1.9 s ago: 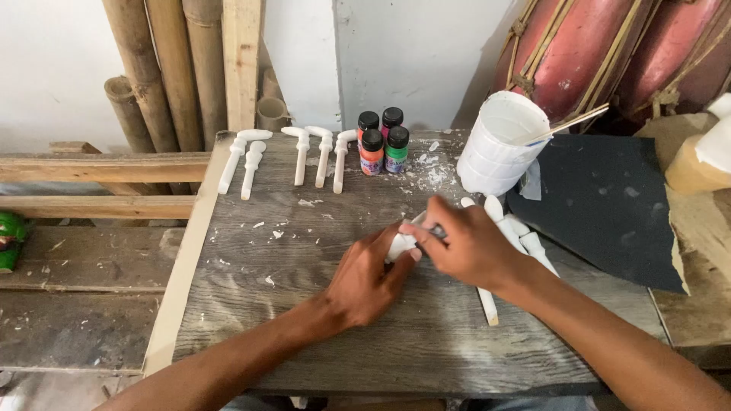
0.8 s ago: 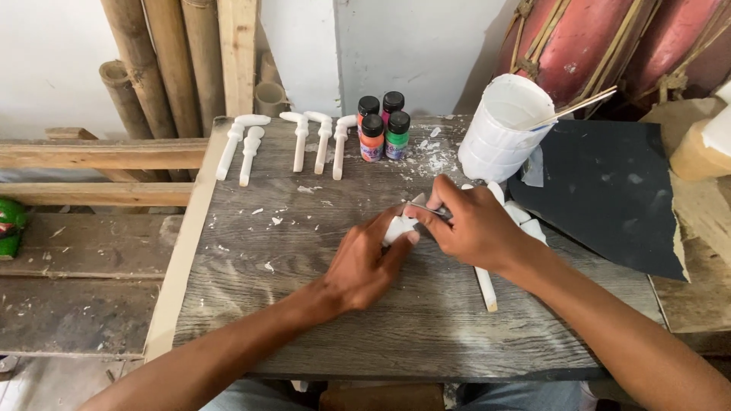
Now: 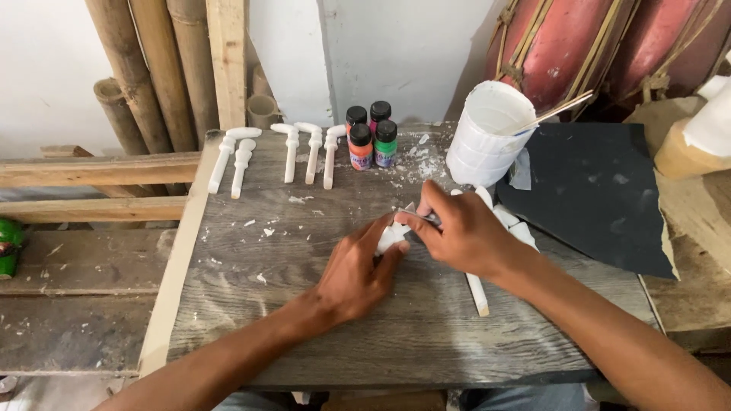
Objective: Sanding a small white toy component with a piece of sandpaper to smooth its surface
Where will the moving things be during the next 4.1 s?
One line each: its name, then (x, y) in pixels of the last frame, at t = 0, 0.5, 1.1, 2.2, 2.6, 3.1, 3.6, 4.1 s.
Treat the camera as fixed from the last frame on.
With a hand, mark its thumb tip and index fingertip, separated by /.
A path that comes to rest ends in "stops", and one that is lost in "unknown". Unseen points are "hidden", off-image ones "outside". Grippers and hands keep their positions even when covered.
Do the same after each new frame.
small gray sandpaper piece: (423, 218) (417, 220) (419, 220) (422, 223) (424, 218) (425, 217) (422, 225) (445, 200)
left hand: (402, 246)/(404, 223) (400, 250)/(402, 222) (401, 250)/(403, 226) (403, 251)/(407, 248) (398, 242)/(402, 243) (398, 245)/(401, 250) (405, 244)/(402, 254) (391, 237)/(397, 234)
right hand: (403, 220)/(428, 217) (397, 225)/(421, 221) (400, 220)/(423, 218) (396, 222)/(420, 221) (399, 210)/(427, 216) (402, 209)/(426, 215) (393, 219)/(420, 224) (418, 187)/(446, 197)

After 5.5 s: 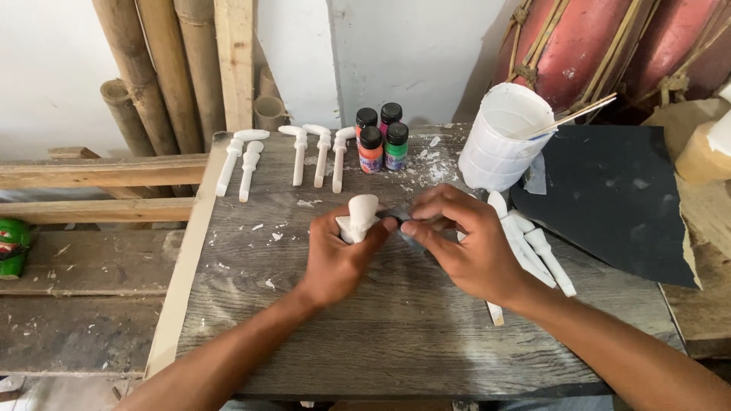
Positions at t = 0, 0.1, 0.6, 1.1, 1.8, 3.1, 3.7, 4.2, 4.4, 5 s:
small white toy figure piece: (359, 218) (356, 218) (356, 211) (357, 212) (359, 209) (396, 232) (400, 239) (400, 243) stops
small gray sandpaper piece: (402, 219) (407, 231) (409, 218) (403, 215) (414, 218) (434, 222) (438, 221) (428, 231) (426, 232) (423, 237)
left hand: (398, 223)/(391, 227) (401, 220)/(392, 228) (398, 218)/(393, 211) (406, 224)/(397, 214) (389, 215)/(384, 214) (415, 252)/(414, 232) (414, 253)/(406, 240) (416, 253)/(411, 247) (417, 260)/(413, 251) (413, 257)/(410, 246)
right hand: (408, 228)/(408, 224) (410, 230)/(405, 226) (412, 221)/(411, 199) (406, 240)/(411, 210) (432, 203)/(426, 200) (405, 212)/(429, 210) (415, 204)/(437, 212) (408, 216)/(426, 220) (406, 222)/(425, 225) (407, 227)/(424, 229)

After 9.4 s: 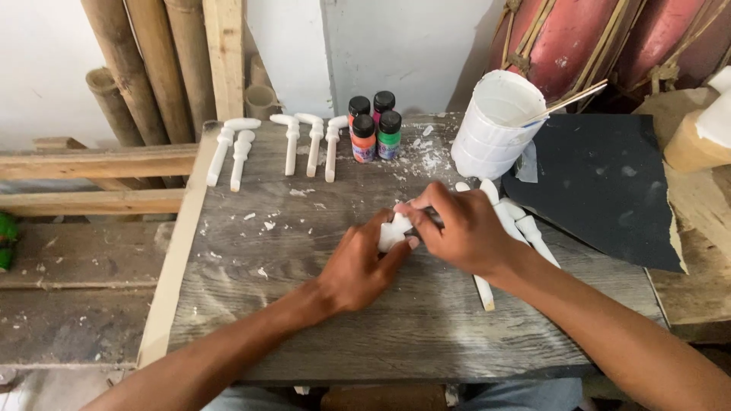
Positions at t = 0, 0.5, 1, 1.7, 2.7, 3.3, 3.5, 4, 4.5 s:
small white toy figure piece: (395, 231) (392, 231) (392, 227) (389, 221) (387, 224) (388, 223) (388, 221) (395, 235) (384, 215)
small gray sandpaper piece: (428, 216) (423, 219) (425, 213) (427, 209) (426, 221) (432, 212) (431, 203) (448, 197) (424, 202)
left hand: (409, 243)/(405, 230) (408, 243)/(404, 236) (409, 239)/(407, 236) (410, 237)/(408, 238) (405, 241)/(403, 243) (400, 241)/(402, 242) (400, 240)/(402, 243) (413, 236)/(406, 237) (394, 226)/(397, 203)
right hand: (405, 211)/(419, 212) (397, 215)/(414, 217) (399, 211)/(414, 210) (402, 198)/(418, 198) (395, 212)/(411, 213) (406, 198)/(423, 205) (402, 194)/(416, 194) (422, 181)/(433, 187) (399, 203)/(403, 209)

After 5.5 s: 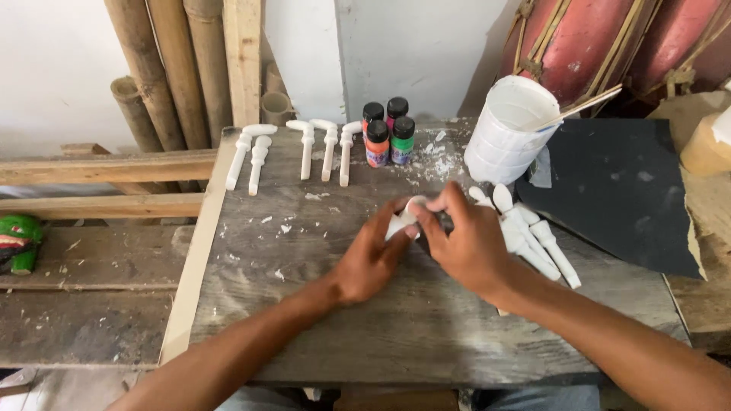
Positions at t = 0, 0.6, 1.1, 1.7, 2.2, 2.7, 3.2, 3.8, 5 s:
small white toy figure piece: (403, 220) (405, 223) (401, 218) (399, 219) (399, 218) (400, 215) (401, 212) (397, 204) (402, 226)
small gray sandpaper piece: (437, 218) (440, 215) (434, 219) (433, 216) (428, 222) (439, 209) (454, 201) (447, 203) (443, 213)
left hand: (420, 225)/(426, 198) (419, 230)/(424, 205) (412, 223)/(412, 196) (413, 224)/(418, 197) (412, 225)/(416, 199) (404, 228)/(407, 209) (404, 223)/(413, 189) (412, 224)/(403, 176) (421, 239)/(401, 206)
right hand: (412, 212)/(438, 212) (415, 201)/(434, 203) (407, 210)/(431, 211) (408, 204)/(424, 206) (402, 214)/(424, 215) (415, 200)/(432, 201) (431, 191)/(431, 187) (421, 195)/(418, 206) (416, 195)/(436, 202)

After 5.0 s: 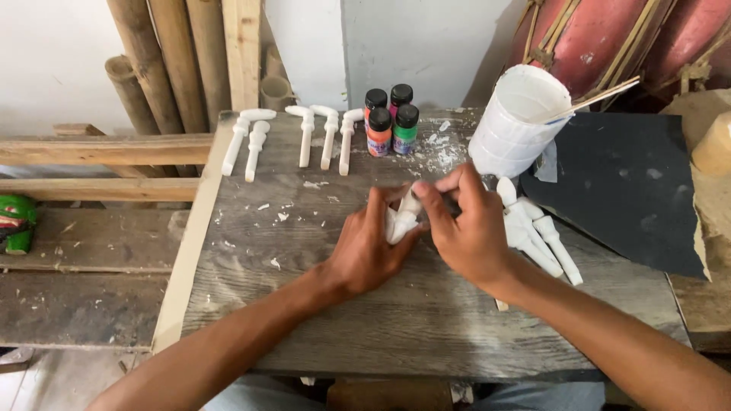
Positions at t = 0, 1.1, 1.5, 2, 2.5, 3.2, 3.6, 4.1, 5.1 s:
small gray sandpaper piece: (447, 204) (446, 209) (441, 211) (447, 203) (452, 206) (447, 197) (432, 196) (448, 197) (426, 207)
left hand: (422, 231)/(403, 196) (421, 241)/(403, 206) (414, 228)/(398, 190) (423, 233)/(403, 201) (419, 233)/(401, 208) (412, 236)/(405, 210) (418, 238)/(414, 207) (413, 232)/(407, 206) (413, 226)/(398, 199)
right hand: (419, 185)/(439, 193) (414, 194)/(429, 200) (411, 192)/(430, 198) (415, 184)/(431, 192) (420, 189)/(439, 196) (425, 188)/(431, 212) (430, 177)/(440, 208) (421, 188)/(433, 214) (424, 184)/(416, 211)

